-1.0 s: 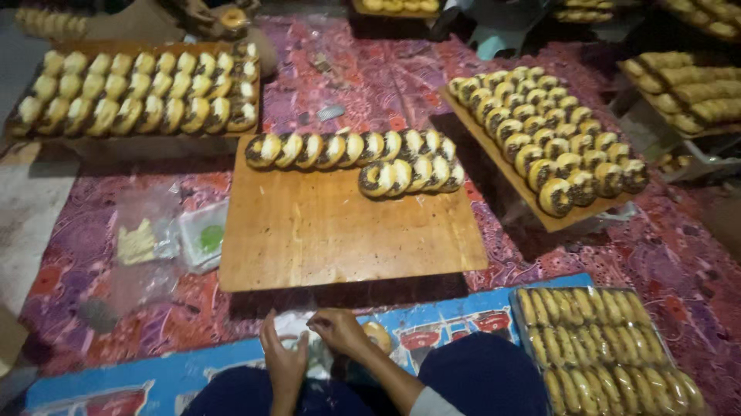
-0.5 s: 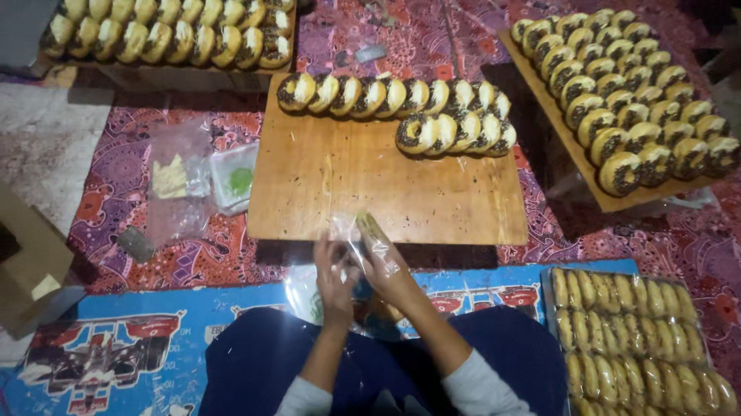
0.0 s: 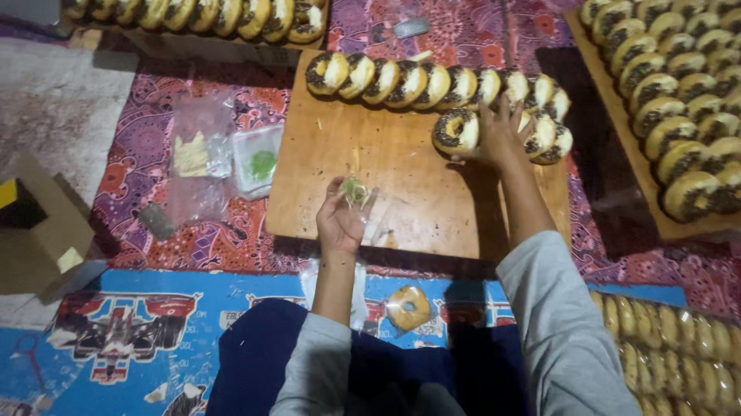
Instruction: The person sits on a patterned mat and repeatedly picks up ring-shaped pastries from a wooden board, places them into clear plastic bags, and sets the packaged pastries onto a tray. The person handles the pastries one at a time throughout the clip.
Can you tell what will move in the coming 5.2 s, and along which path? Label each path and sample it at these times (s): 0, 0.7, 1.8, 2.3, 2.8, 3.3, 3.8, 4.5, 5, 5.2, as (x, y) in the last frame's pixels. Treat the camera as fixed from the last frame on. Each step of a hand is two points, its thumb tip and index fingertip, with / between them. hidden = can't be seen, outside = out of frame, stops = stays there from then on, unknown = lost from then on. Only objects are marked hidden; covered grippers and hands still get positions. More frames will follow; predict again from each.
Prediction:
ring pastry with chocolate sprinkles and cream: (456, 132) (368, 215) (258, 397) (265, 368) (268, 361) (322, 334) (398, 320) stops
ring pastry with chocolate sprinkles and cream: (482, 137) (482, 137) (482, 137) (482, 137) (482, 137) (482, 137) (482, 137) (482, 137) (482, 137) (467, 152)
clear plastic bag with green logo: (355, 203) (360, 208) (256, 395) (264, 369) (268, 361) (322, 334) (398, 320) stops
clear plastic bag with green logo: hidden (325, 297) (325, 297) (325, 297) (325, 297) (325, 297) (343, 295) (380, 277) (371, 231) (368, 226)
left hand: (340, 193)/(339, 181) (356, 213)/(361, 195) (252, 377)/(257, 366) (253, 384)/(249, 369) (235, 380)/(244, 380) (308, 349)/(308, 349) (335, 286)/(336, 281) (370, 296)/(368, 281) (346, 217)/(355, 214) (327, 211)/(354, 209)
right hand: (454, 161)/(480, 103) (366, 237)/(389, 196) (263, 390)/(254, 378) (301, 368)/(291, 343) (292, 352)/(291, 350) (342, 308)/(350, 299) (386, 280)/(404, 260) (375, 290)/(376, 259) (459, 191)/(489, 146) (467, 178)/(483, 128)

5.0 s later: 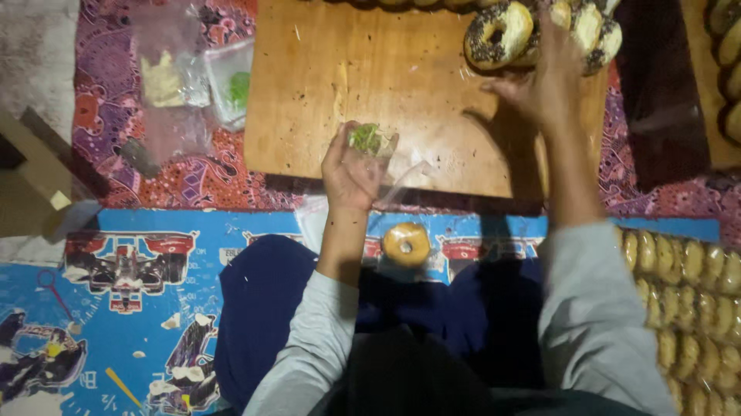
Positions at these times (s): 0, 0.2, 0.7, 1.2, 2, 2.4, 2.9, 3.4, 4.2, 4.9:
ring pastry with chocolate sprinkles and cream: (499, 35) (500, 40) (399, 172) (411, 163) (278, 341) (281, 332) (300, 323) (287, 341) (289, 293) (389, 276)
clear plastic bag with green logo: (373, 153) (370, 148) (396, 166) (411, 160) (282, 331) (288, 325) (305, 318) (294, 335) (294, 289) (390, 274)
left hand: (343, 136)/(354, 131) (321, 129)/(354, 125) (337, 150)/(365, 113) (421, 217)/(409, 205) (267, 314)/(271, 304) (260, 325)/(264, 314) (260, 321)/(276, 309) (255, 324)/(265, 320) (275, 321)/(276, 328) (362, 293)/(362, 300)
right hand: (486, 98)/(532, 30) (498, 79)/(527, 3) (399, 206)/(432, 155) (405, 190)/(440, 146) (277, 330)/(264, 319) (303, 306)/(300, 274) (307, 302)/(301, 278) (304, 272)/(299, 249) (346, 259)/(351, 246) (403, 260)/(410, 247)

